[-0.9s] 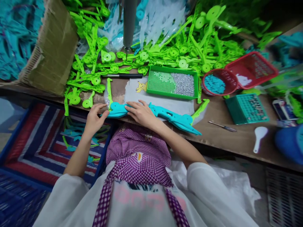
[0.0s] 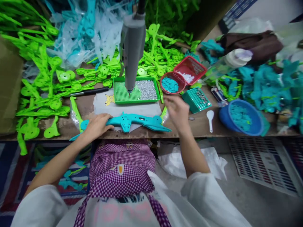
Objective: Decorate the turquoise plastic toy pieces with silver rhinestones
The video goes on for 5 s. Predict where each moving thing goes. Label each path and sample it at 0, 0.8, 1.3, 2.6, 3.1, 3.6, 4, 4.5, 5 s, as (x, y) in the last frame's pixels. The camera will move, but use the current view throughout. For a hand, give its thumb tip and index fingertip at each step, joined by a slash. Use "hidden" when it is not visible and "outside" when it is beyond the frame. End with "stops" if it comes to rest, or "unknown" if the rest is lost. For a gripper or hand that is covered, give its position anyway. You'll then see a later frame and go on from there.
grey electric screwdriver: (133, 50) (133, 50) (133, 50) (133, 50) (133, 50) (133, 50) (139, 52) (147, 56) (150, 56)
right hand: (163, 100)/(160, 95) (161, 94)/(155, 91) (142, 116)/(140, 118) (140, 119)/(137, 115) (134, 124)/(129, 118) (131, 113)/(126, 100) (119, 58)/(123, 62) (130, 58)/(129, 66) (138, 54)/(134, 63)

